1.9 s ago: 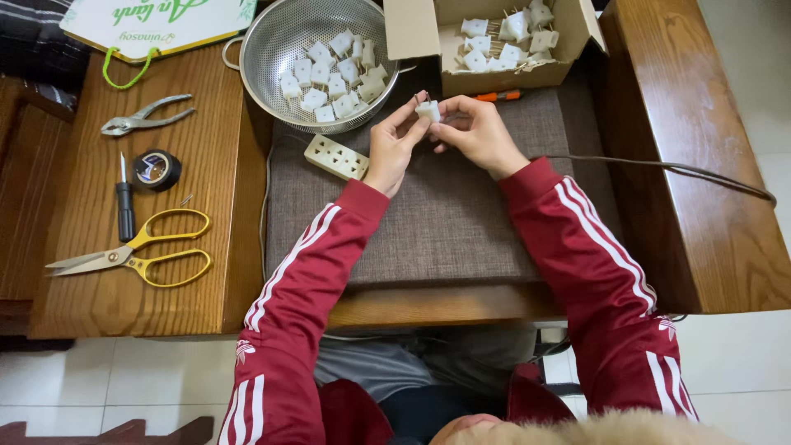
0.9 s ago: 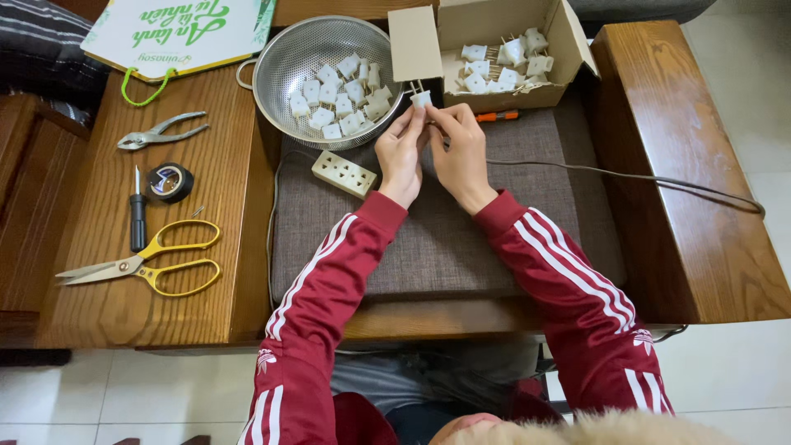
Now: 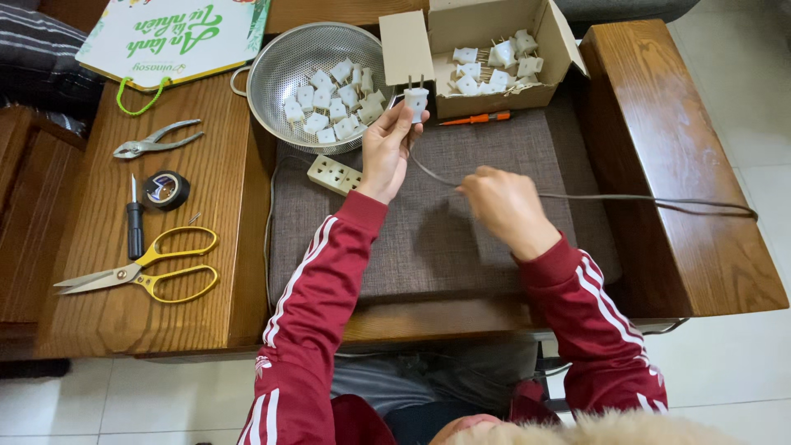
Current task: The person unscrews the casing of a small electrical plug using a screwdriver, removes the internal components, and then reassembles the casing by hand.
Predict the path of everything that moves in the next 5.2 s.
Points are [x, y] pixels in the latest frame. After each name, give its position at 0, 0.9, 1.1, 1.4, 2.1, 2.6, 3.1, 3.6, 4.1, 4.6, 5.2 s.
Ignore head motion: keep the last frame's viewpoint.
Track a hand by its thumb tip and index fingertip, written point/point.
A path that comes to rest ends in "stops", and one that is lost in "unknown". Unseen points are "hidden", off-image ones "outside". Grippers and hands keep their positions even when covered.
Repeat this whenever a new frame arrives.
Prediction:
white plug with gray cord: [415, 103] [419, 124] stops
orange screwdriver: [477, 119] [471, 116] [469, 102] [473, 110] [469, 120] stops
left hand: [407, 110]/[411, 100] [416, 126]/[416, 122] [413, 124]/[414, 120] [411, 123]/[413, 119] [413, 126]/[416, 118] [415, 124]/[416, 120] stops
right hand: [462, 186]/[470, 194] [488, 129]/[494, 117] [481, 115]/[478, 100] [489, 108]/[481, 98] [474, 115]/[482, 116] [466, 123]/[474, 118] [473, 124]/[480, 112] [481, 109]/[483, 140] [474, 123]/[476, 120] [477, 119]/[478, 119] [471, 127]/[476, 119]

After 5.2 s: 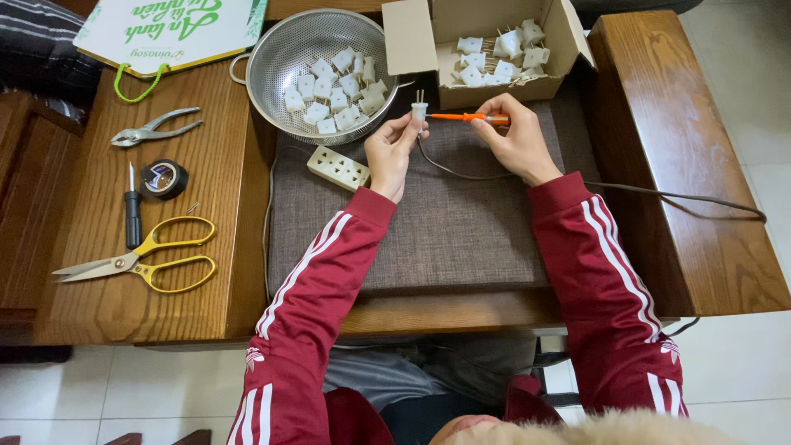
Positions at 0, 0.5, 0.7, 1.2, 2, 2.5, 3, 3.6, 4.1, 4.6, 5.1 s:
white plug with gray cord: [419, 112] [421, 114] [421, 115] [423, 115] [421, 117] [424, 123] [425, 123] [441, 140] [451, 131] [440, 139] [425, 139]
orange screwdriver: [470, 117] [470, 119] [472, 120] [474, 120] [478, 114] [475, 124] [483, 127] stops
cream power strip: [339, 168] [339, 168] [339, 168] [339, 168] [339, 168] [339, 168] [339, 168] [339, 168] [339, 168] [341, 172] [394, 165]
left hand: [419, 119]/[415, 115] [420, 119]/[416, 115] [421, 121]/[417, 116] [424, 123]/[419, 118] [421, 120]/[416, 116] [417, 125]/[412, 107] [425, 122]/[414, 113] [436, 124]/[439, 123] [413, 154]/[419, 142] [333, 191]/[341, 153] [396, 181]/[389, 148]
right hand: [475, 120]/[480, 111] [471, 120]/[474, 112] [474, 121]/[475, 115] [477, 116]/[481, 119] [485, 114]/[485, 106] [471, 128]/[470, 113] [422, 193]/[424, 187] [435, 155]/[434, 108] [446, 140]/[443, 115] [434, 147]/[432, 132] [418, 147]/[417, 134]

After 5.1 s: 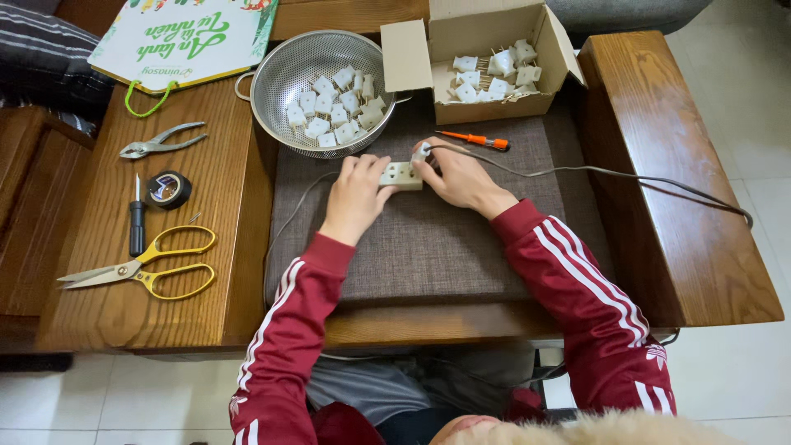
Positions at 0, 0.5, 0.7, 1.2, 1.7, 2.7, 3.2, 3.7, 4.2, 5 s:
left hand: [394, 193]/[387, 161] [397, 190]/[389, 160] [395, 192]/[388, 160] [397, 192]/[389, 161] [395, 193]/[386, 156] [368, 355]/[364, 340] [359, 373]/[369, 365] [327, 368]/[334, 366] [319, 364]/[320, 361] [322, 362]/[320, 362]
right hand: [415, 159]/[414, 147] [412, 162]/[421, 159] [415, 163]/[424, 160] [414, 171]/[416, 167] [424, 186]/[424, 147] [450, 186]/[451, 160] [459, 183]/[451, 166] stops

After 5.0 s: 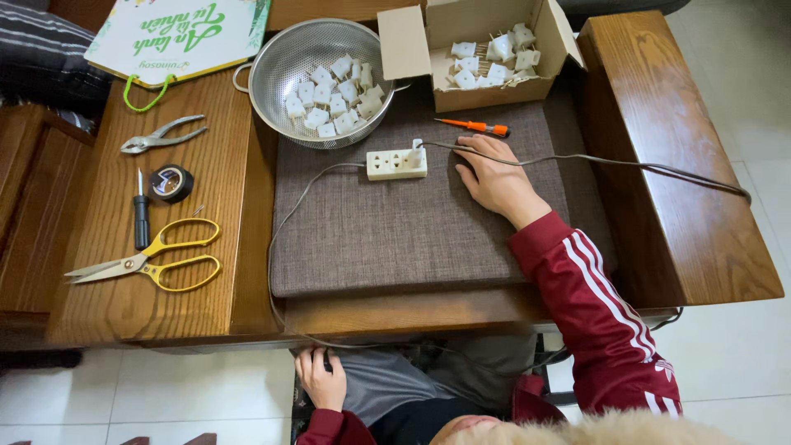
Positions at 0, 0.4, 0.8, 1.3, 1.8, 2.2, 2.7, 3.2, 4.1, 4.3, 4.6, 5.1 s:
left hand: [327, 351]/[326, 350] [328, 351]/[326, 349] [328, 351]/[326, 349] [298, 382]/[293, 372] [319, 394]/[312, 375] [319, 392]/[313, 379] [320, 395]/[311, 374] [319, 393]/[311, 376] [309, 387]/[299, 373] [321, 395]/[312, 377] stops
right hand: [459, 165]/[457, 151] [458, 163]/[457, 150] [458, 162]/[459, 148] [459, 169]/[457, 149] [461, 171]/[459, 151] [461, 171]/[459, 151] [461, 173]/[458, 152] [404, 386]/[413, 385] [423, 380]/[419, 368] [435, 385]/[433, 375] stops

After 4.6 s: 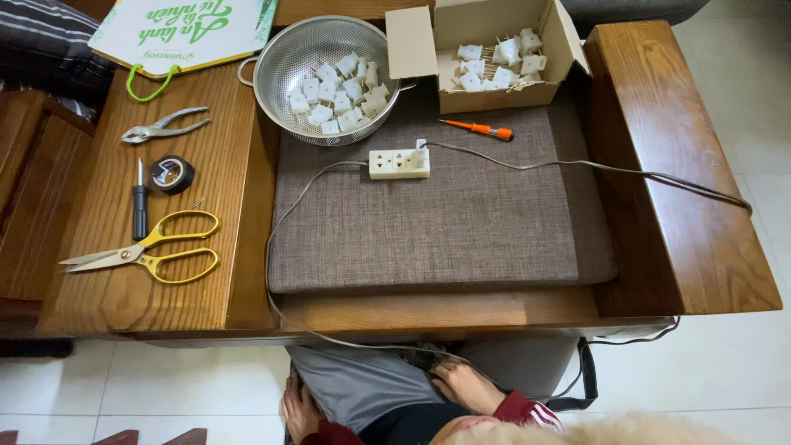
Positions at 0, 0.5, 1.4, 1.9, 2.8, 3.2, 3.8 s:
right hand: [431, 381]/[431, 373] [427, 383]/[427, 376] [433, 387]/[426, 372] [421, 376]/[419, 358] [421, 373]/[420, 361] [423, 374]/[420, 362] [423, 375]/[423, 367]

